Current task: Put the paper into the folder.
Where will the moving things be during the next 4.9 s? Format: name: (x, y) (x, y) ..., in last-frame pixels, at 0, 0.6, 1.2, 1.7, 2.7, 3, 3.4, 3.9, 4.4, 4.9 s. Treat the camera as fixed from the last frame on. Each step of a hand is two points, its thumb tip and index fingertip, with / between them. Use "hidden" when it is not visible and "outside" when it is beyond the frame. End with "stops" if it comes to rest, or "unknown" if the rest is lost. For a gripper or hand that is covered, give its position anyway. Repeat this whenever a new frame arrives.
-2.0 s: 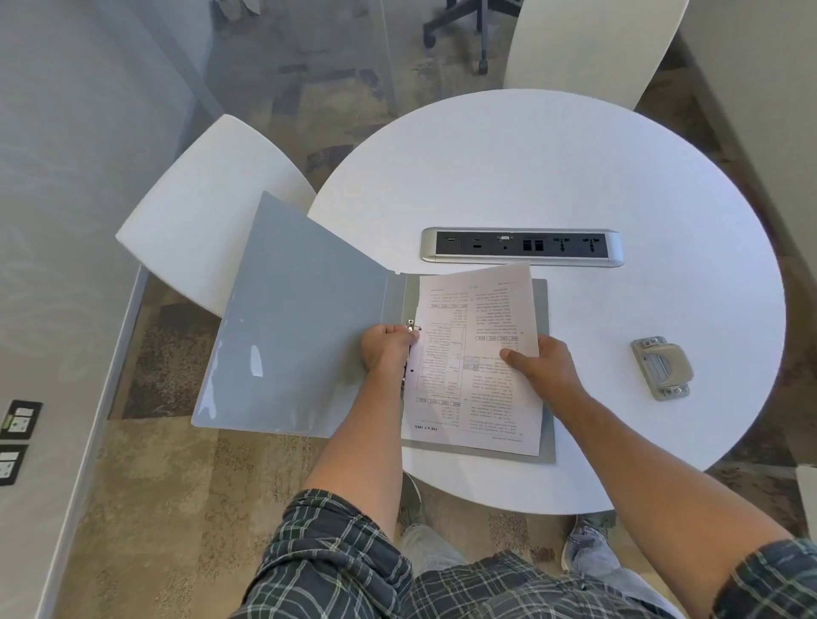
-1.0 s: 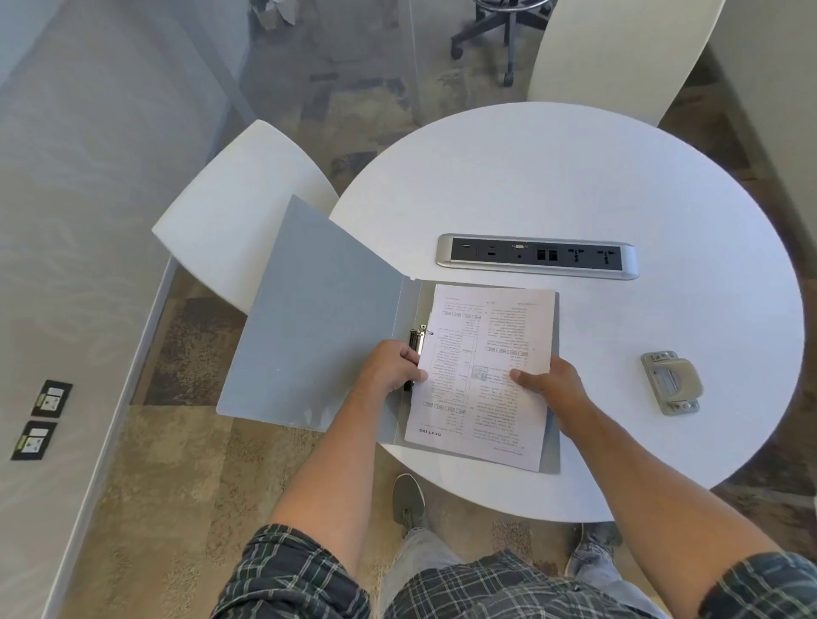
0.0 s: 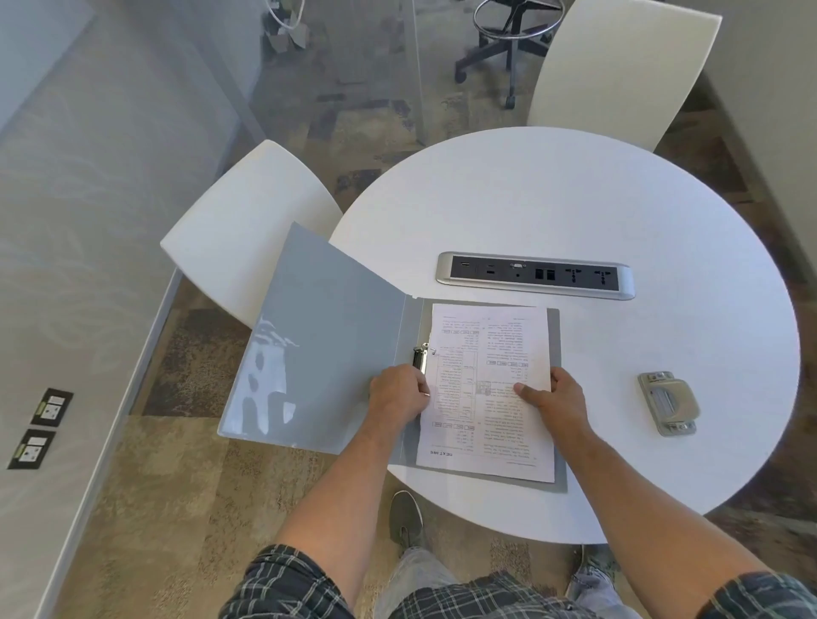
left hand: (419, 396)/(426, 398) (432, 398)/(423, 396) (421, 403)/(418, 395) (412, 397)/(412, 398) (399, 397)/(412, 400) (397, 394)/(407, 397) (396, 404)/(406, 411) (401, 411)/(414, 415) stops
right hand: (517, 388)/(530, 376) (505, 398)/(504, 355) (437, 403)/(432, 355) (433, 401)/(434, 352) (432, 403)/(438, 406) (431, 405)/(438, 407) (432, 407)/(446, 409) stops

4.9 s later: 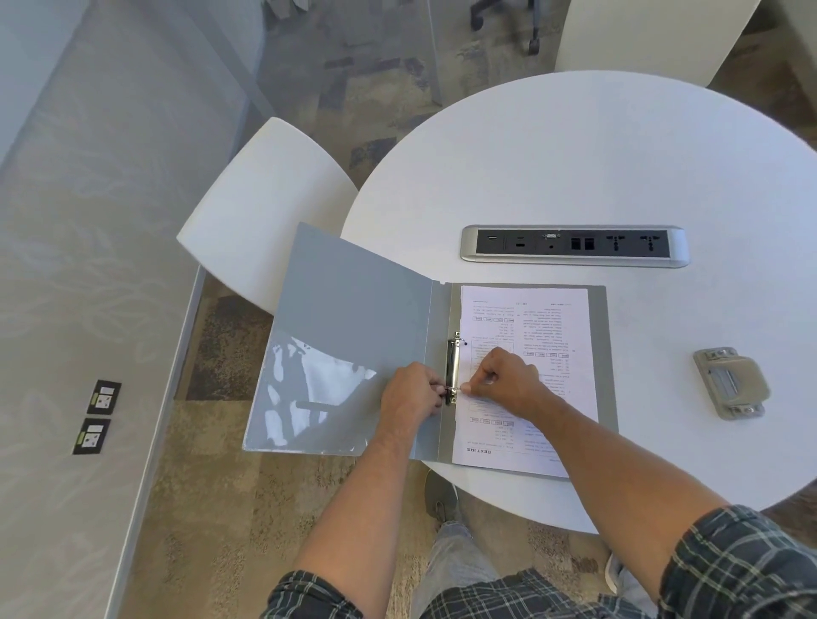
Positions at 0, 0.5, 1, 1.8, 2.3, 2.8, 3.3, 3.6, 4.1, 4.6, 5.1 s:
printed paper sheets: (525, 379) (524, 379) (524, 380) (522, 384) (492, 387) (487, 392) (478, 384) (456, 389) (415, 390) (398, 372) (399, 375)
left hand: (426, 402)/(443, 402) (446, 404)/(444, 391) (463, 403)/(453, 397) (476, 412)/(449, 370) (495, 352)/(502, 367) (479, 370)/(492, 377) (369, 345)/(375, 323) (373, 356)/(392, 341) (406, 348)/(398, 352) (339, 339)/(334, 319) (347, 364)/(320, 321)
right hand: (461, 391)/(481, 395) (539, 376)/(582, 354) (559, 392)/(592, 382) (568, 378)/(575, 380) (505, 355)/(486, 365) (481, 380)/(483, 365) (577, 348)/(582, 379) (503, 351)/(512, 383) (398, 371)/(393, 362) (443, 417)/(446, 370) (436, 437)/(437, 392)

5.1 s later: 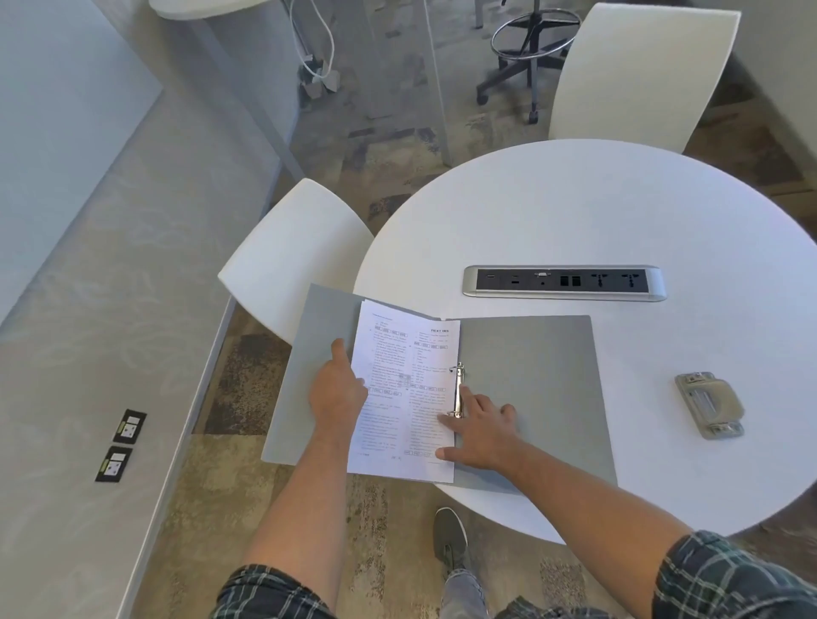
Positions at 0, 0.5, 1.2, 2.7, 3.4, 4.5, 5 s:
printed paper sheets: (405, 392) (417, 391) (490, 389) (528, 409) stops
left hand: (359, 381)/(337, 343) (400, 360)/(387, 373) (508, 364)/(505, 376) (460, 409)/(462, 410) (449, 405)/(452, 391) (455, 392)/(456, 390) (476, 390)/(468, 393)
right hand: (438, 451)/(440, 412) (440, 429)/(446, 376) (509, 378)/(502, 355) (477, 413)/(471, 374) (476, 411)/(476, 380) (476, 423)/(477, 377) (476, 426)/(487, 371)

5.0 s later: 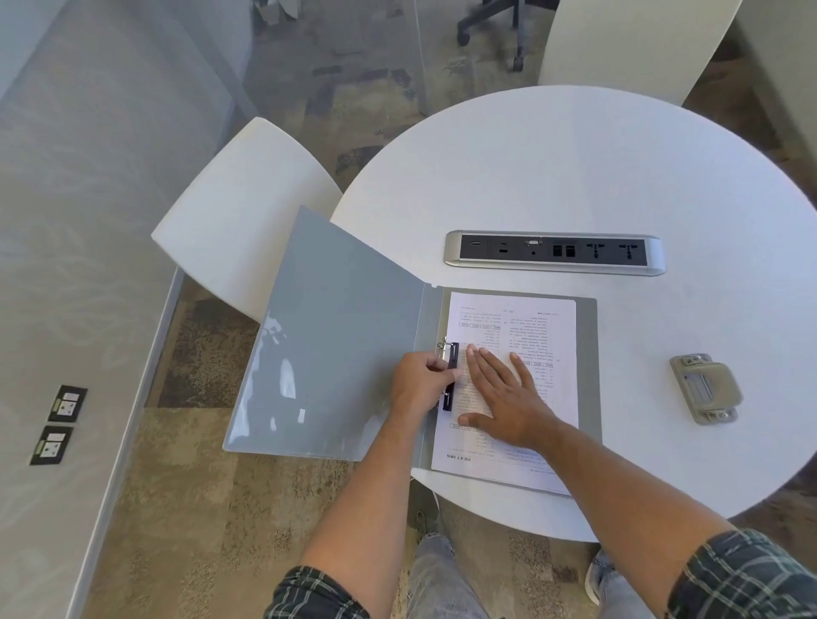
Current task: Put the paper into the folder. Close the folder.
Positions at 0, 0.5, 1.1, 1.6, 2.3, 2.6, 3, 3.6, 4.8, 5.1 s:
gray ring binder folder: (425, 370) (423, 371) (425, 372) (425, 375) (426, 375) (425, 388) (428, 395) (511, 404) (541, 398) (543, 397)
left hand: (459, 374)/(451, 377) (451, 374)/(442, 377) (440, 384)/(435, 400) (445, 391)/(441, 397) (448, 393)/(442, 399) (448, 363)/(436, 345) (324, 358)/(257, 307) (550, 454)/(509, 356) (520, 473)/(510, 392) (519, 470)/(511, 393)
right hand: (459, 413)/(471, 351) (458, 413)/(457, 357) (443, 406)/(459, 352) (440, 402)/(464, 342) (447, 396)/(459, 344) (453, 403)/(460, 350) (477, 423)/(467, 361) (542, 299)/(492, 301) (576, 415)/(594, 370) (590, 424)/(599, 375)

